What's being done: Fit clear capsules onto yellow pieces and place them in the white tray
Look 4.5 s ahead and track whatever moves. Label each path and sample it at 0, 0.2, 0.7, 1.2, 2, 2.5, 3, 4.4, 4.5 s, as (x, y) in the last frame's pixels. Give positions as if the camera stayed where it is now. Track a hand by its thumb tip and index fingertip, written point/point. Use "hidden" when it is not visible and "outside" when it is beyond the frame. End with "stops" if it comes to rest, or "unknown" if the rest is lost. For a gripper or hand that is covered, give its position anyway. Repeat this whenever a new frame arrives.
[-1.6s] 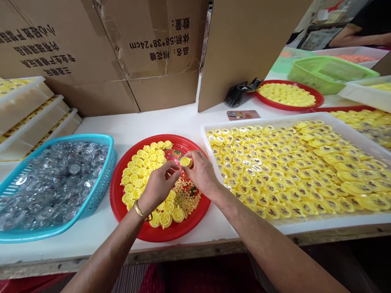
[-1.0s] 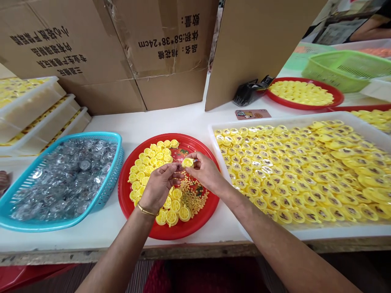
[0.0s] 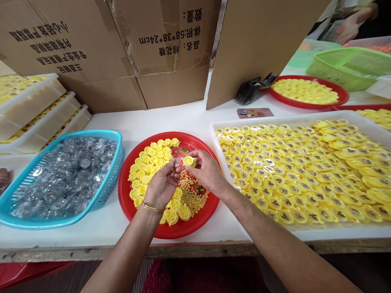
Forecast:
clear plastic capsule: (177, 163) (181, 163) (189, 161) (190, 159) (190, 159) (189, 160) (189, 158) (186, 159) (186, 158)
left hand: (174, 161)/(176, 160) (179, 162)/(180, 160) (189, 161)/(185, 162) (189, 158)/(185, 160) (189, 159)/(184, 161) (187, 158)/(183, 161) (188, 159)/(185, 157) (190, 160)/(189, 151) (191, 161)/(191, 151)
right hand: (186, 165)/(187, 157) (187, 166)/(187, 157) (190, 163)/(189, 159) (190, 161)/(190, 158) (189, 162)/(190, 158) (187, 165)/(186, 158) (189, 160)/(186, 154) (190, 155)/(188, 153) (191, 155)/(189, 153)

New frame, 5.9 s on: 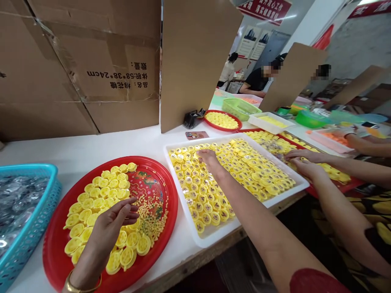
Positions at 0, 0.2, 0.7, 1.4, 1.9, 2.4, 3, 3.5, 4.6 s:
yellow round plastic piece: (132, 167) (132, 167) (132, 167) (137, 164) (136, 173) (149, 192) (149, 186) (141, 192) (143, 189)
left hand: (133, 203)/(136, 200) (135, 204)/(137, 202) (132, 207)/(136, 205) (98, 201)/(105, 197) (91, 210)/(100, 205) (144, 196)/(148, 195) (112, 196)/(119, 197) (24, 216)/(19, 219) (131, 188)/(134, 186)
right hand: (198, 148)/(199, 150) (196, 148)/(196, 148) (198, 148)/(199, 149) (139, 168)/(135, 163) (138, 175)/(136, 170) (148, 196)/(145, 190) (145, 188)/(146, 181) (139, 191)/(142, 182) (144, 190)/(140, 186)

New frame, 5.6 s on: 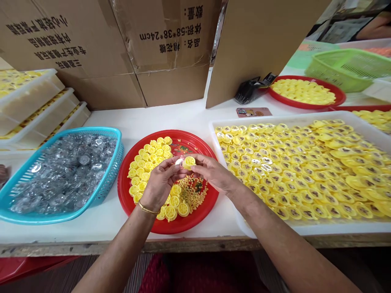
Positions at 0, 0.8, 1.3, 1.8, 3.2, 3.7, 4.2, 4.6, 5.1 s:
yellow round plastic piece: (189, 163) (189, 164) (188, 163) (189, 162) (191, 162) (223, 149) (266, 135) hidden hidden
clear plastic capsule: (179, 162) (181, 164) (186, 162) (189, 161) (191, 161) (223, 148) (266, 135) hidden hidden
left hand: (182, 165)/(180, 159) (178, 162)/(180, 161) (190, 160)/(183, 162) (191, 159)/(186, 161) (193, 161)/(191, 170) (195, 165)/(193, 155) (186, 171)/(186, 170) (167, 168)/(171, 165) (96, 173)/(99, 168)
right hand: (189, 167)/(183, 158) (188, 169)/(181, 158) (189, 168)/(180, 157) (190, 168)/(180, 156) (191, 162)/(189, 153) (228, 145)/(226, 139) (265, 128)/(268, 127) (267, 125)/(266, 123) (173, 156)/(164, 153)

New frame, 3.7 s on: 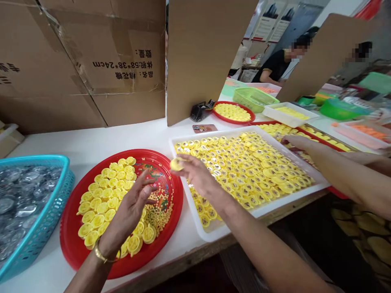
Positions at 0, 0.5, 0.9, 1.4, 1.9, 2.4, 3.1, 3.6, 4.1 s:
yellow round plastic piece: (177, 164) (214, 147) hidden hidden hidden hidden hidden hidden hidden
clear plastic capsule: (177, 164) (214, 147) hidden hidden hidden hidden hidden hidden hidden
yellow round plastic piece: (131, 161) (131, 161) (131, 161) (131, 161) (135, 158) (144, 160) (148, 191) (156, 188) (159, 184)
clear plastic capsule: hidden hidden hidden hidden hidden (22, 206) (130, 193) (147, 191) hidden
left hand: (151, 185)/(152, 174) (145, 192)/(148, 190) (125, 193)/(132, 189) (24, 220)/(31, 212) (27, 220)/(35, 221) (15, 207)/(23, 196) (125, 195)/(129, 186) (146, 195)/(154, 185) (145, 194)/(153, 183)
right hand: (180, 161)/(179, 156) (212, 142)/(214, 141) (210, 141)/(210, 139) (135, 178)/(125, 176) (136, 162)/(129, 156) (142, 162)/(142, 159) (149, 196)/(147, 188) (157, 191)/(150, 184) (159, 187)/(152, 180)

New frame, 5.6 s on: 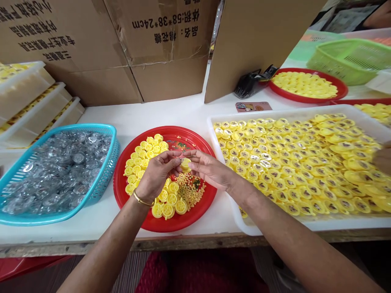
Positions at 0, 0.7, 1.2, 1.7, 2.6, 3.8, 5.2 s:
yellow round plastic piece: (186, 164) (185, 158) (188, 159) (189, 157) (190, 157) (192, 161) hidden
clear plastic capsule: (180, 158) (184, 156) (187, 158) (189, 155) (189, 155) (192, 159) hidden
left hand: (182, 159)/(182, 154) (185, 154)/(179, 153) (188, 160)/(190, 151) (185, 155)/(185, 151) (190, 153)/(192, 148) (194, 157)/(190, 157) (93, 168)/(95, 167)
right hand: (187, 164)/(183, 155) (188, 157)/(181, 151) (190, 154)/(186, 153) (192, 151)/(186, 151) (196, 146)/(185, 152) (192, 158)/(188, 151) (183, 143)/(178, 141)

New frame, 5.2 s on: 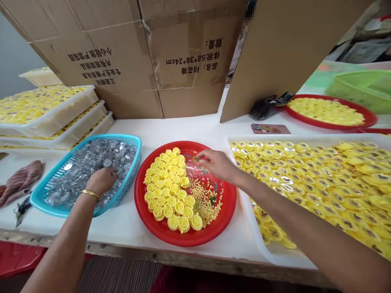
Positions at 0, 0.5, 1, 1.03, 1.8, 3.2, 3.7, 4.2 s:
yellow round plastic piece: (181, 159) (181, 153) (203, 167) (204, 170) (202, 186) (207, 177) (208, 177) (209, 180)
clear plastic capsule: hidden hidden hidden hidden (190, 176) (200, 173) (198, 171) (201, 172)
right hand: (203, 158)/(197, 156) (185, 158)/(180, 156) (207, 171)/(202, 165) (207, 171)/(202, 165) (201, 191)/(202, 182) (212, 176)/(207, 170) (212, 175)/(207, 170) (213, 172)/(206, 173)

